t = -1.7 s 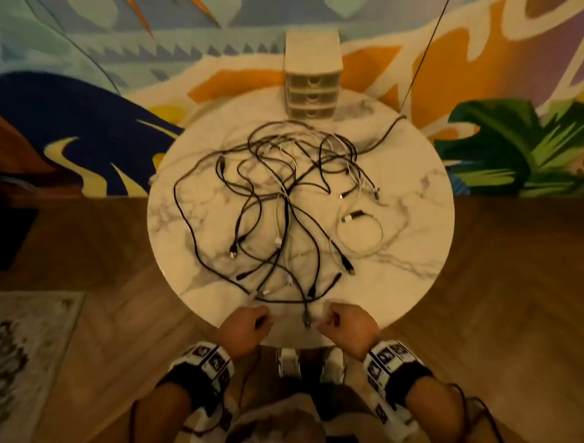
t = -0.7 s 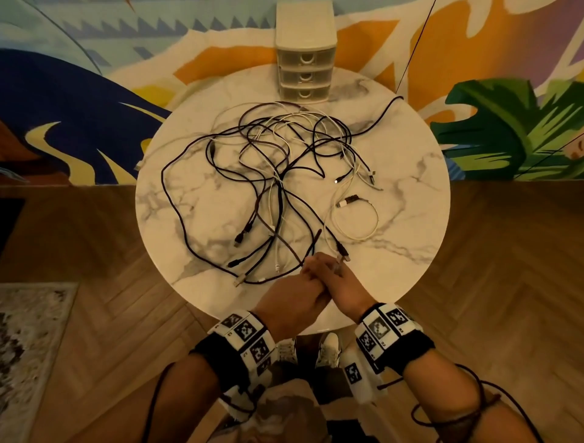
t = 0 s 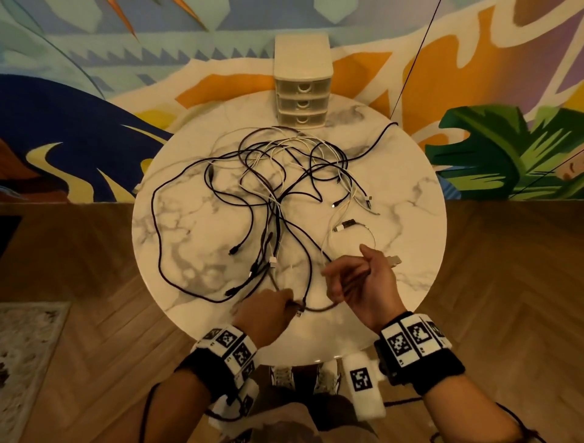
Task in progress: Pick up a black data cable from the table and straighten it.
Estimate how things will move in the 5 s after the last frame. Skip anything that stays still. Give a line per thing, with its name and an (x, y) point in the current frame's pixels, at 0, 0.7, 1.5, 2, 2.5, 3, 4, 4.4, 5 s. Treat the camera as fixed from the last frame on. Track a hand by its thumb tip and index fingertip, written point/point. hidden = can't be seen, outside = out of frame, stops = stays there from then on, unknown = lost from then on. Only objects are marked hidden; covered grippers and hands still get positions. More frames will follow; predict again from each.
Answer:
dark reddish braided data cable: (285, 294) (313, 268) (316, 260) (355, 206) (321, 258) (361, 230) outside outside (562, 282)
left hand: (299, 299)/(288, 304) (306, 282)/(308, 274) (305, 276)/(307, 278) (308, 213)/(307, 218) (289, 268)/(288, 268) (299, 251)/(296, 270) (583, 268)/(549, 256) outside outside
right hand: (358, 245)/(326, 277) (332, 240)/(311, 251) (327, 244)/(317, 267) (368, 226)/(346, 245) (337, 221)/(327, 238) (402, 205)/(387, 215) outside/(583, 255) (526, 279)/(538, 294) (536, 284)/(523, 258)

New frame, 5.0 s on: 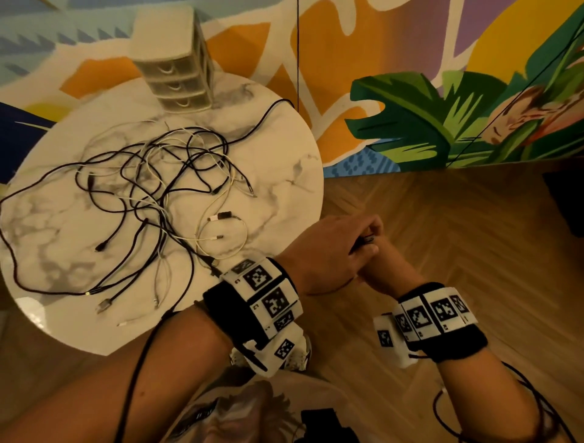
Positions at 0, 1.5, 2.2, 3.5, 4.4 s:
dark reddish braided data cable: (360, 251) (207, 264) (192, 275) (221, 274) (233, 251)
black data cable: (185, 248) (185, 248) (165, 220) (221, 231) (235, 219)
left hand: (376, 247)/(379, 235) (191, 243)/(193, 238) (175, 233)/(201, 222) (188, 235)/(194, 233) (183, 232)/(186, 225)
right hand: (347, 255)/(343, 231) (181, 257)/(158, 242) (164, 238)/(171, 244) (194, 205)/(175, 216) (226, 186)/(203, 202)

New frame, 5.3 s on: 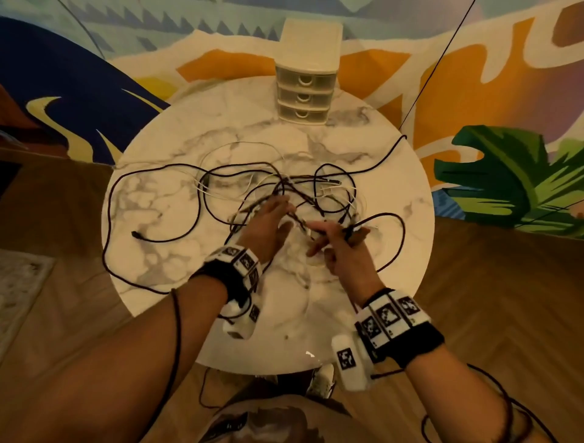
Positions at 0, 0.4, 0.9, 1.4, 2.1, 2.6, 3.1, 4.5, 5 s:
dark reddish braided data cable: (352, 297) (361, 305) (362, 296) (348, 304) (386, 307) (466, 369) (521, 374) (524, 348) (507, 372)
black data cable: (370, 219) (322, 238) (323, 234) (305, 254) (343, 264) (442, 299) (561, 357) (529, 351) (514, 379)
left hand: (288, 223)/(293, 212) (285, 252)/(297, 230) (288, 238)/(292, 235) (287, 252)/(290, 250) (298, 306)/(283, 320) (417, 328)/(401, 339) (548, 350)/(553, 350) (503, 362)/(502, 357) (577, 348)/(563, 335)
right hand: (329, 219)/(306, 224) (349, 233)/(324, 244) (374, 218)/(341, 223) (342, 232)/(318, 253) (407, 229)/(375, 243) (489, 281)/(451, 286) (571, 303)/(524, 293) (510, 316)/(467, 317) unknown

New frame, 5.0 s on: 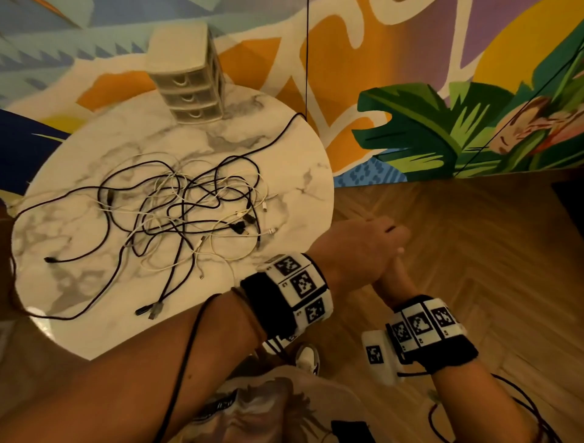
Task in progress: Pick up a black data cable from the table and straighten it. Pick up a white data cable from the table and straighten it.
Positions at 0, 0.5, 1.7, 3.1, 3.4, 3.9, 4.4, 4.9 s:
dark reddish braided data cable: (367, 285) (353, 311) (260, 268) (234, 243) (211, 233) (258, 233) (224, 246) (194, 240)
black data cable: (362, 287) (348, 316) (255, 261) (231, 237) (211, 226) (256, 224) (223, 239) (190, 239)
white data cable: (164, 210) (164, 210) (164, 210) (196, 224) (195, 237) (206, 233) (184, 235) (184, 246)
left hand: (400, 244)/(396, 238) (388, 259)/(397, 235) (236, 261)/(237, 261) (186, 233)/(188, 236) (179, 246)/(184, 246) (136, 226)/(145, 231) (134, 228)/(133, 238) (156, 257)/(164, 260)

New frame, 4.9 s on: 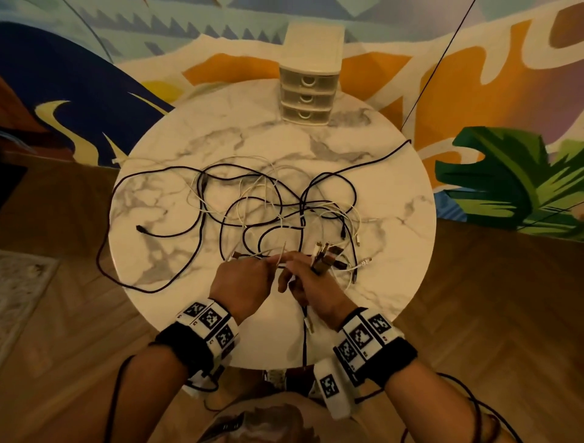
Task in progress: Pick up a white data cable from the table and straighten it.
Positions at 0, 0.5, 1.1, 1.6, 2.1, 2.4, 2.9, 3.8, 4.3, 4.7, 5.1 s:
dark reddish braided data cable: (324, 260) (393, 261) (302, 262) (368, 239) (318, 243) (302, 245) (305, 245) (315, 251) (330, 253) (402, 241) (366, 251)
black data cable: (319, 258) (391, 252) (301, 256) (369, 229) (317, 238) (302, 240) (304, 239) (313, 246) (328, 246) (399, 234) (361, 243)
white data cable: (281, 251) (297, 244) (268, 246) (282, 231) (280, 242) (269, 253) (255, 257) (280, 265) (290, 256) (312, 248) (301, 244)
left hand: (271, 262)/(271, 265) (251, 237)/(248, 241) (275, 266)/(269, 267) (241, 239)/(248, 242) (282, 252)/(280, 254) (281, 279)/(283, 247) (173, 276)/(167, 278) (275, 274)/(286, 263) (286, 264)/(286, 267) (270, 262)/(271, 261) (286, 242)/(279, 253)
right hand: (288, 256)/(271, 263) (375, 223)/(342, 241) (278, 252)/(268, 264) (342, 211)/(315, 223) (294, 235)/(284, 248) (283, 238)/(274, 257) (285, 239)/(278, 259) (296, 243)/(287, 264) (305, 240)/(297, 265) (376, 218)/(357, 232) (340, 228)/(320, 258)

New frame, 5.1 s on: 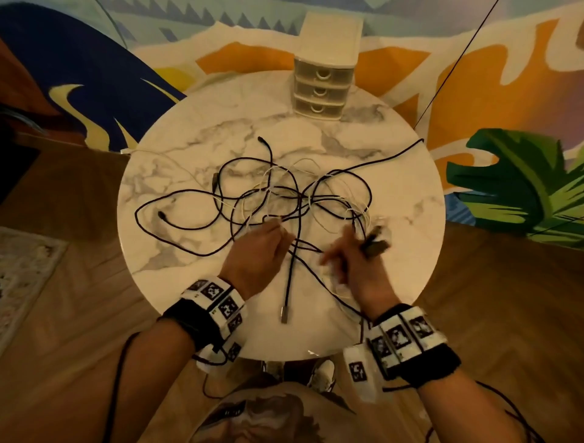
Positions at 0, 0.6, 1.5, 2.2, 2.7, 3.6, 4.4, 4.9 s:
dark reddish braided data cable: (374, 248) (343, 242) (382, 240) (333, 251) (416, 262) (397, 269) (481, 304) outside
black data cable: (369, 240) (342, 235) (374, 230) (330, 244) (409, 253) (392, 278) (470, 315) (583, 385)
white data cable: (310, 237) (297, 250) (291, 238) (298, 253) (329, 263) (350, 236) (429, 238) (509, 281)
left hand: (293, 236)/(286, 246) (281, 248)/(279, 255) (263, 243)/(260, 250) (288, 250)/(289, 251) (271, 229)/(271, 234) (253, 222)/(258, 227) (350, 279)/(338, 288) (390, 252)/(374, 219)
right hand: (349, 224)/(326, 253) (323, 226)/(301, 244) (348, 217)/(316, 234) (310, 236)/(288, 248) (394, 228)/(355, 223) (458, 188)/(431, 215) (582, 219)/(529, 237) outside

